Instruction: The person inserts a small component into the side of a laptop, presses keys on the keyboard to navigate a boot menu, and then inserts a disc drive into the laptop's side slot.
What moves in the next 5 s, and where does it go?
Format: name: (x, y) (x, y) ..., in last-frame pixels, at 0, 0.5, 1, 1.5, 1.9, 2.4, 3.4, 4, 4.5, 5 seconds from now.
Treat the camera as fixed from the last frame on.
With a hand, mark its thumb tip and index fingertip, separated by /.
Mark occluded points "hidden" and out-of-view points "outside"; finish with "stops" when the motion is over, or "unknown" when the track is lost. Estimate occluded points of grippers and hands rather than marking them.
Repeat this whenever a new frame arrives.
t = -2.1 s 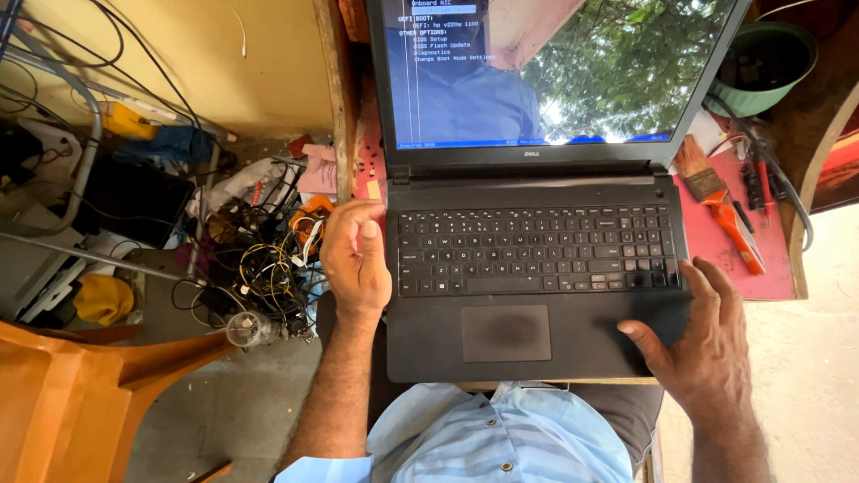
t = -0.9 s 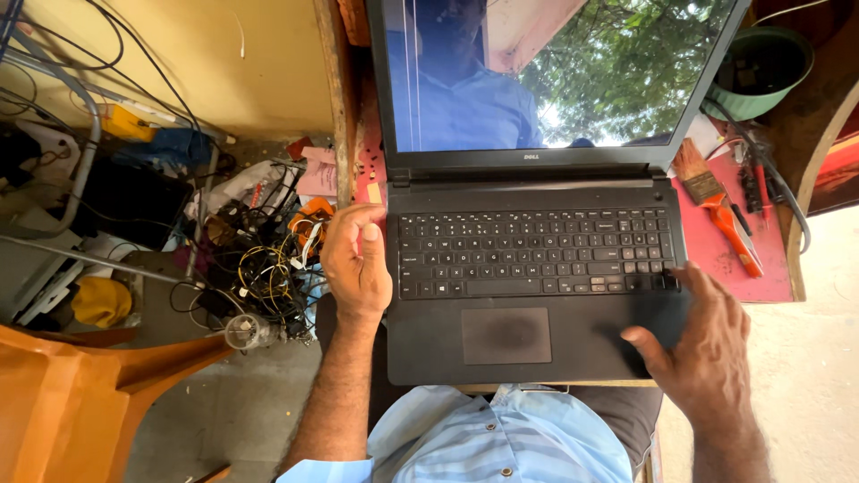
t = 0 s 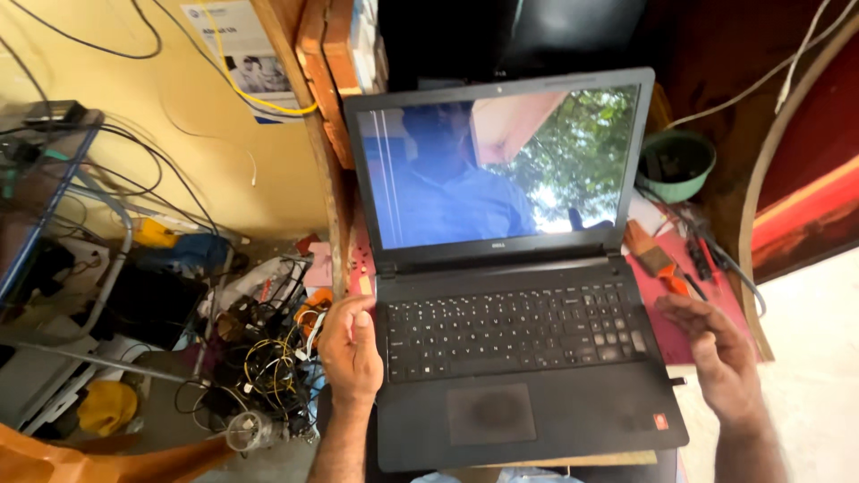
left hand: (363, 311)/(370, 300) (355, 305)/(363, 298) (307, 387)/(335, 372) (396, 460)/(377, 440) (401, 436)/(385, 417) (399, 421)/(388, 406) outside/(493, 473) (570, 438)/(556, 397) (518, 396)/(498, 365) (532, 407)/(515, 372)
right hand: (700, 340)/(675, 301) (696, 334)/(672, 299) (701, 328)/(676, 299) (724, 327)/(699, 296) (716, 326)/(692, 300) (700, 320)/(679, 291) (705, 300)/(682, 275) (728, 301)/(704, 277) (784, 311)/(752, 296) unknown

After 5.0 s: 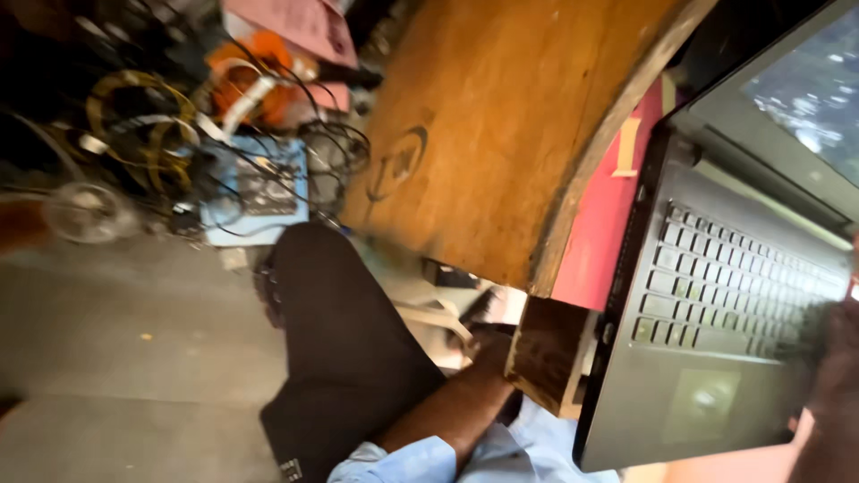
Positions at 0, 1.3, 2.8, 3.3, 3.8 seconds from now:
left hand: (593, 306)/(582, 263) (525, 292)/(529, 265) (367, 184)/(318, 159) (354, 181)/(334, 143) (386, 269)/(310, 231)

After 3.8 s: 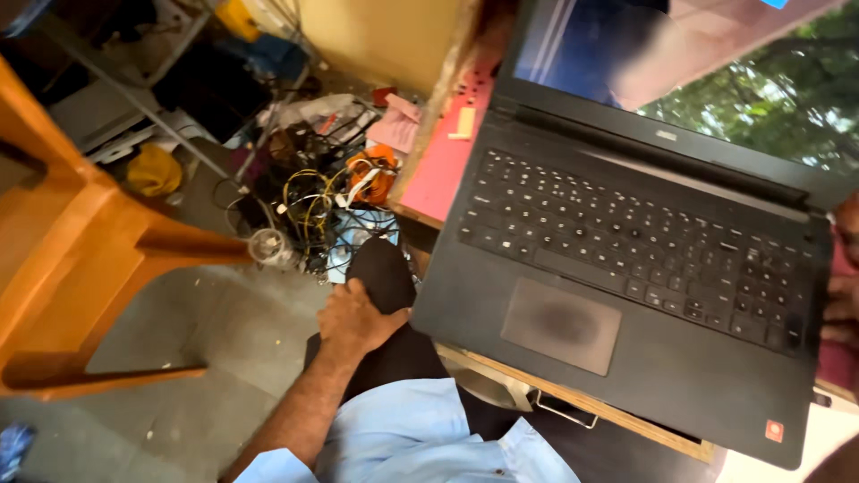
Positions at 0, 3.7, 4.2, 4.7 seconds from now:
left hand: (409, 316)/(356, 290) (404, 279)/(354, 294) (368, 308)/(348, 296) (469, 306)/(462, 260)
right hand: (849, 299)/(831, 291) (843, 311)/(839, 297) (799, 275)/(798, 249) (767, 265)/(768, 250)

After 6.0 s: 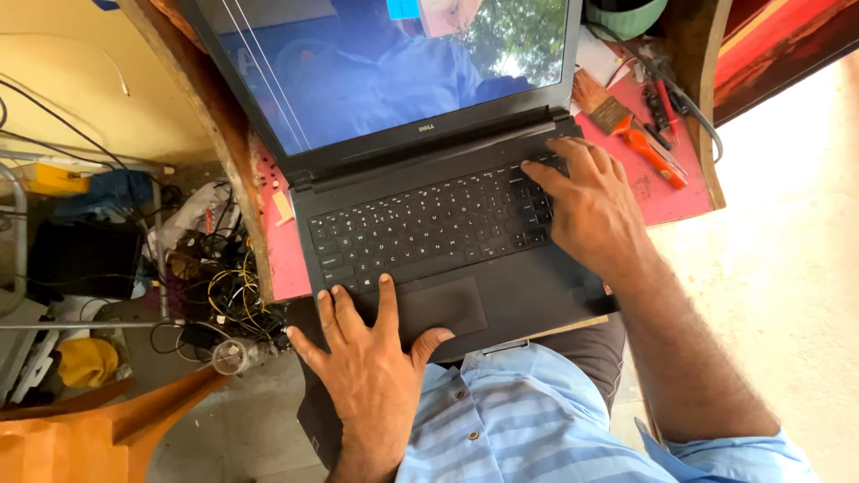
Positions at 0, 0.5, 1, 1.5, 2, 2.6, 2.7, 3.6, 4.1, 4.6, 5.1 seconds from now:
small USB flash drive: (634, 242) (634, 242) (634, 242) (634, 242) (619, 243) (615, 247) (615, 246) (663, 238) (467, 332) (407, 367) (670, 133)
left hand: (449, 329)/(381, 279) (416, 342)/(328, 296) (364, 353)/(281, 319) (363, 353)/(293, 312) (369, 329)/(307, 284) (374, 332)/(314, 290) (374, 332)/(314, 291) (377, 335)/(324, 298) (389, 375)/(401, 330) (384, 380)/(382, 367) (298, 364)/(287, 361)
right hand: (568, 196)/(533, 161) (597, 173)/(572, 136) (603, 171)/(573, 139) (641, 205)/(641, 181) (614, 254)/(607, 242) (608, 254)/(600, 246) (608, 253)/(600, 245) (659, 242)/(643, 231) (496, 353)/(482, 332) (453, 372)/(440, 354) (678, 140)/(681, 126)

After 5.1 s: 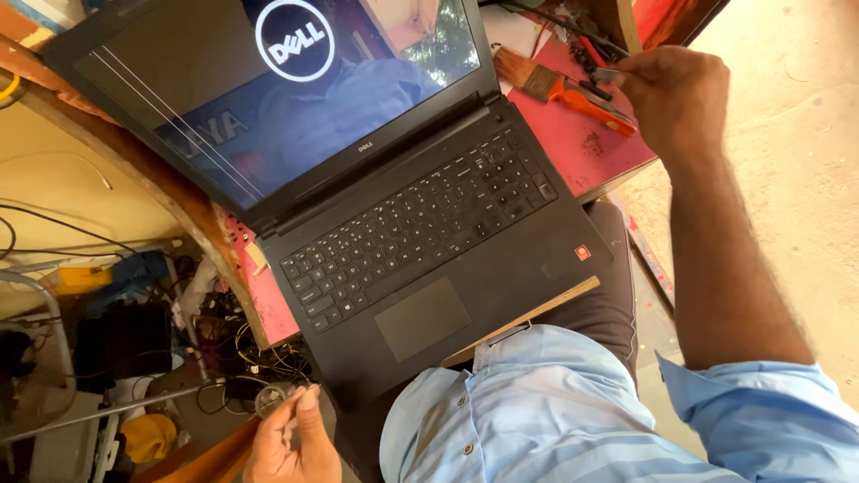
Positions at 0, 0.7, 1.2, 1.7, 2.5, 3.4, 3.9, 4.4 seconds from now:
left hand: (311, 391)/(300, 391) (321, 381)/(300, 374) (322, 396)/(292, 346) (299, 404)/(309, 352) stops
right hand: (626, 77)/(625, 62) (526, 142)/(501, 114) (524, 137)/(507, 120) (521, 139)/(505, 119) (511, 143)/(497, 123) stops

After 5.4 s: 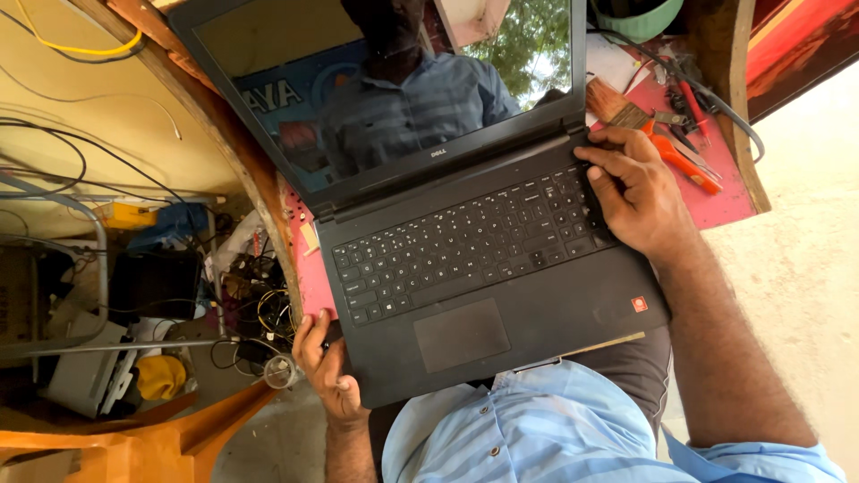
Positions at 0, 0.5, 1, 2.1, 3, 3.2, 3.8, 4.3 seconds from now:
black Dell laptop: (450, 197) (450, 197) (450, 197) (450, 197) (492, 180) (488, 181) (510, 253) (519, 266)
left hand: (341, 377)/(355, 332) (345, 377)/(355, 331) (346, 377)/(358, 333) (402, 437)/(364, 343) (410, 418)/(367, 351) (405, 418)/(364, 348) (408, 414)/(363, 355) (387, 351)/(329, 330)
right hand: (594, 171)/(582, 150) (597, 168)/(598, 122) (607, 160)/(602, 123) (568, 30)/(566, 5) outside outside (552, 338)/(550, 348) (538, 372)/(538, 368)

